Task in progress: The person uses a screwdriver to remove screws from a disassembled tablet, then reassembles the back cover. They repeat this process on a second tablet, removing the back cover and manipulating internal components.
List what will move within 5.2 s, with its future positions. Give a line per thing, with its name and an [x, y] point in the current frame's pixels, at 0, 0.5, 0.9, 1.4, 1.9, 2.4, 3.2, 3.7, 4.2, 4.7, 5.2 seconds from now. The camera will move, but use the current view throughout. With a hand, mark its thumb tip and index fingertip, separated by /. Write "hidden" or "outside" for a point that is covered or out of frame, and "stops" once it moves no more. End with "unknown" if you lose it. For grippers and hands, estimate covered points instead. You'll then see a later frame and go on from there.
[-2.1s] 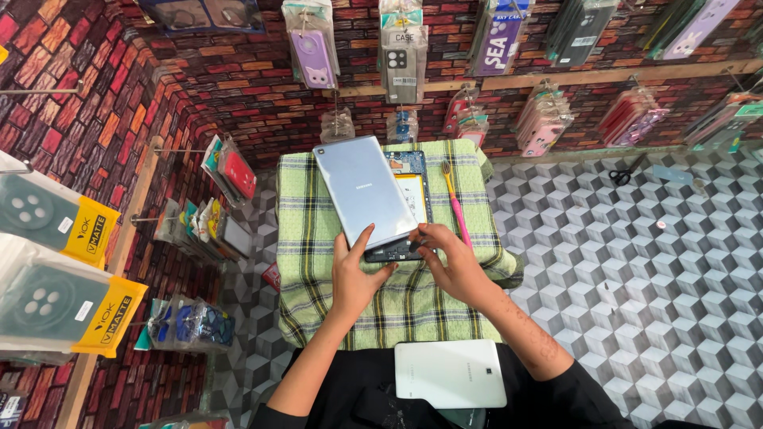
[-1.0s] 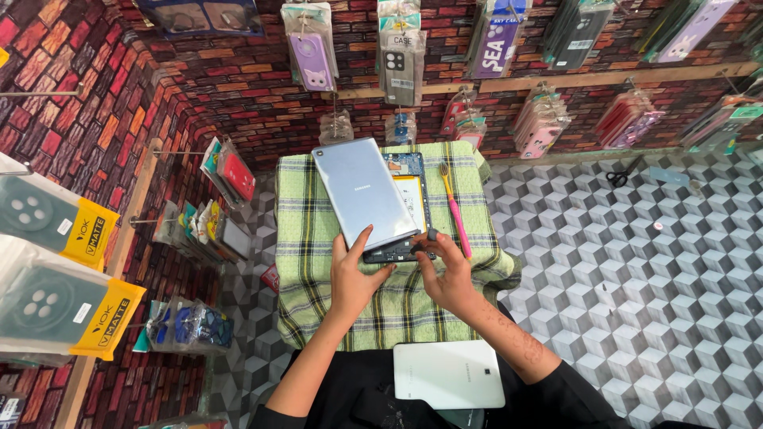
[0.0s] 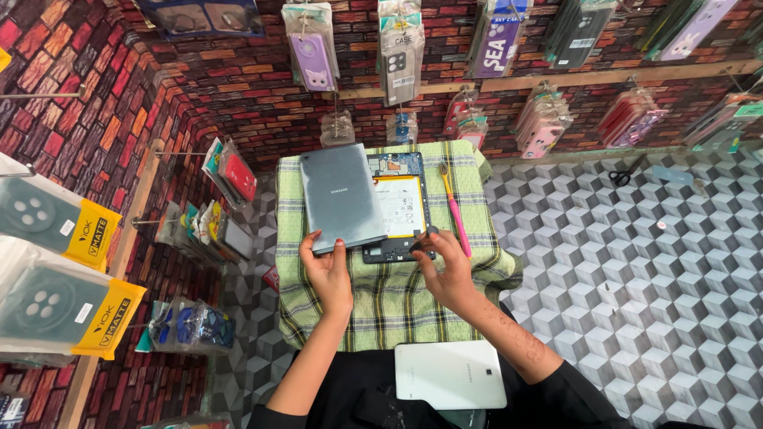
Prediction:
black and orange screwdriver: [421, 241] [418, 243] [419, 239] [428, 235] [446, 226] [476, 210] [471, 196] [406, 135] [403, 138] [394, 141] [397, 139]
left hand: [341, 244]/[321, 233] [353, 250]/[310, 224] [396, 261]/[398, 247] [400, 261]/[402, 255] [398, 257]/[403, 254] [398, 258]/[406, 248] [413, 222]/[404, 207] [396, 229]/[382, 202] stops
right hand: [417, 251]/[429, 228] [419, 251]/[424, 228] [422, 248]/[426, 226] [436, 240]/[448, 214] [450, 234]/[471, 206] [479, 221]/[512, 191] [467, 206]/[504, 172] [400, 146]/[426, 117] [398, 148]/[418, 120] [397, 151]/[408, 118] [395, 149]/[414, 116]

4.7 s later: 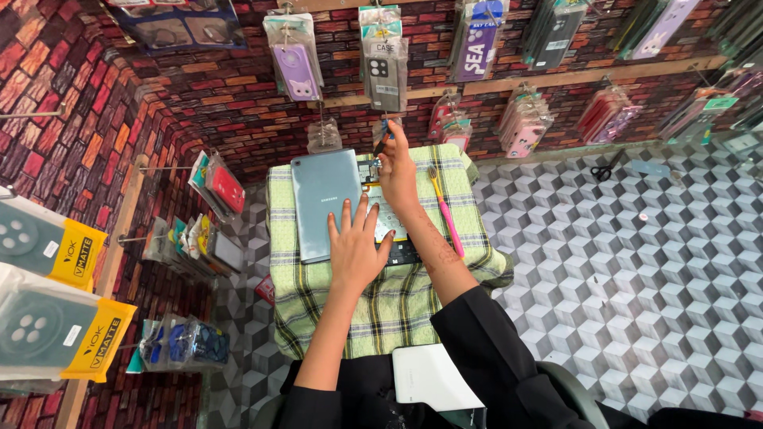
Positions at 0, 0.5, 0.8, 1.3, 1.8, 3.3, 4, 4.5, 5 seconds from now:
right hand: [384, 155]/[393, 123] [382, 153]/[399, 121] [386, 155]/[401, 122] [386, 153]/[400, 124] [387, 154]/[398, 124] [371, 148]/[380, 118] [376, 144]/[372, 117] [382, 143]/[391, 118] [377, 146]/[392, 116]

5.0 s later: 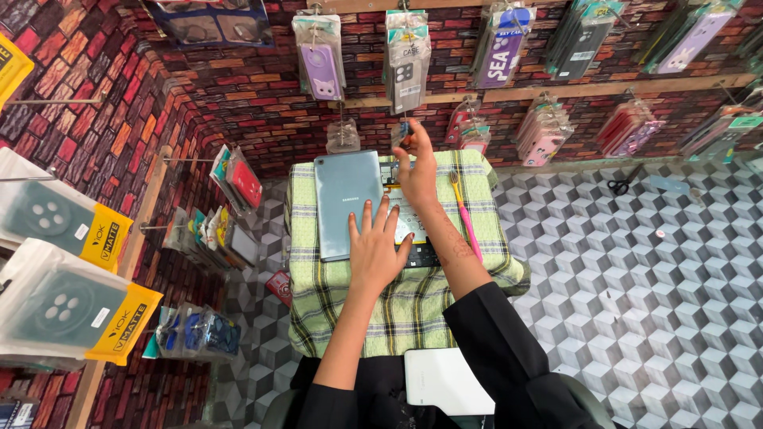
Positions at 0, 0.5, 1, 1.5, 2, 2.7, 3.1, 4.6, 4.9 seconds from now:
black and orange screwdriver: [403, 143] [405, 143] [414, 147] [397, 148] [397, 149] [385, 144] hidden [410, 142] [411, 140]
right hand: [398, 149]/[415, 120] [408, 147]/[420, 119] [405, 145]/[429, 126] [392, 163]/[401, 139] [395, 165]/[404, 146] [393, 168]/[395, 148] [387, 158]/[390, 154] [402, 143]/[422, 118] [401, 142]/[422, 117]

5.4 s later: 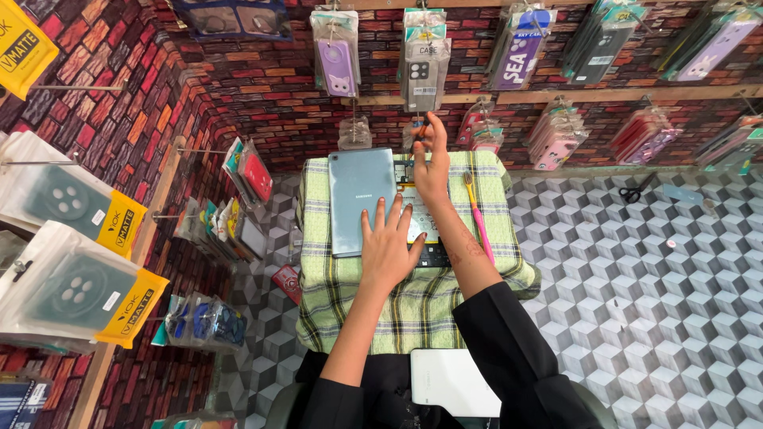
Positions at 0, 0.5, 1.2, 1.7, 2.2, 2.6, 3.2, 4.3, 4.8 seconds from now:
black and orange screwdriver: [420, 135] [421, 136] [426, 138] [428, 141] [414, 148] hidden hidden [412, 143] [455, 202]
left hand: [423, 234]/[407, 206] [423, 235]/[407, 207] [423, 234]/[407, 206] [422, 235]/[406, 206] [423, 236]/[407, 208] [423, 235]/[407, 205] [422, 235]/[407, 205] [423, 234]/[407, 207] [389, 222]/[330, 210]
right hand: [416, 143]/[431, 116] [416, 143]/[433, 115] [422, 142]/[444, 116] [437, 141]/[461, 117] [410, 160]/[420, 133] [405, 163]/[412, 140] [405, 161]/[405, 151] [416, 164]/[419, 138] [465, 218]/[461, 189]

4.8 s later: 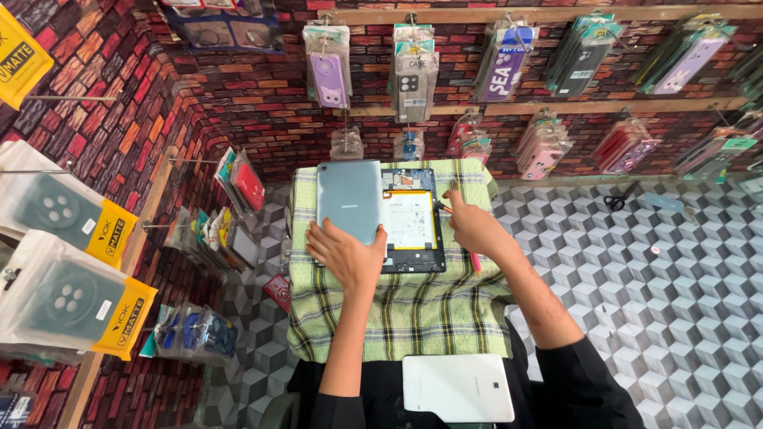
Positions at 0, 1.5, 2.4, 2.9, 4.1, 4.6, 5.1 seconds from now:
grey Samsung tablet back cover: [351, 209] [414, 216] [426, 268] hidden [397, 401] stops
black and orange screwdriver: [445, 209] [481, 207] [487, 222] stops
white tablet back cover: [457, 389] [457, 389] [457, 389] [457, 389] [442, 340] [377, 217] [402, 211]
left hand: [381, 229]/[323, 217] [434, 236]/[379, 211] [403, 258]/[398, 246] [412, 362]/[389, 379] [399, 332]/[399, 326] [354, 230]/[357, 232] [390, 224]/[370, 227]
right hand: [456, 224]/[451, 196] [471, 206]/[482, 205] [446, 232]/[444, 215] [394, 415]/[389, 398] [491, 297]/[493, 292] [476, 240]/[482, 227] [484, 238]/[489, 215]

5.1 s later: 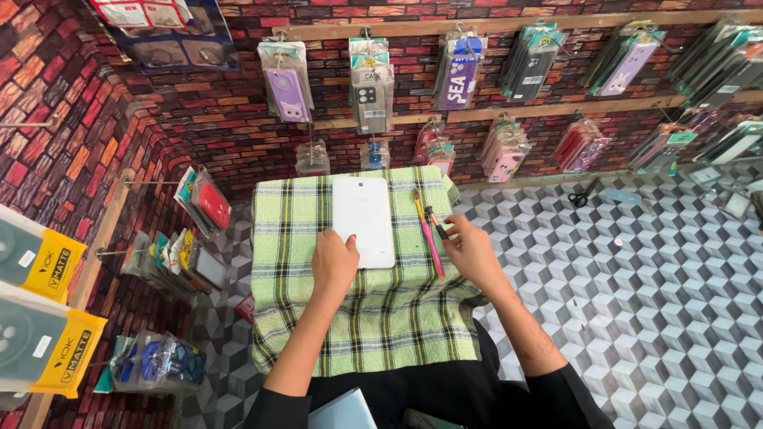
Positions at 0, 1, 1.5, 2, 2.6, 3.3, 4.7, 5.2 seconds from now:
black and orange screwdriver: [438, 226] [490, 219] [486, 221] [473, 230] [455, 234] [448, 238] stops
white tablet back cover: [362, 222] [365, 220] [322, 216] [311, 228] [305, 233] stops
left hand: [354, 236]/[335, 239] [400, 240]/[354, 208] [312, 219]/[320, 214] [284, 243]/[282, 232] [368, 253]/[349, 219] [374, 242]/[357, 220] [337, 185]/[349, 192] [355, 211]/[349, 195]
right hand: [446, 243]/[449, 220] [489, 233]/[497, 213] [487, 236]/[501, 210] [480, 237]/[493, 210] [458, 242]/[471, 217] [454, 241]/[466, 223] [448, 247]/[462, 222] [448, 247]/[463, 222]

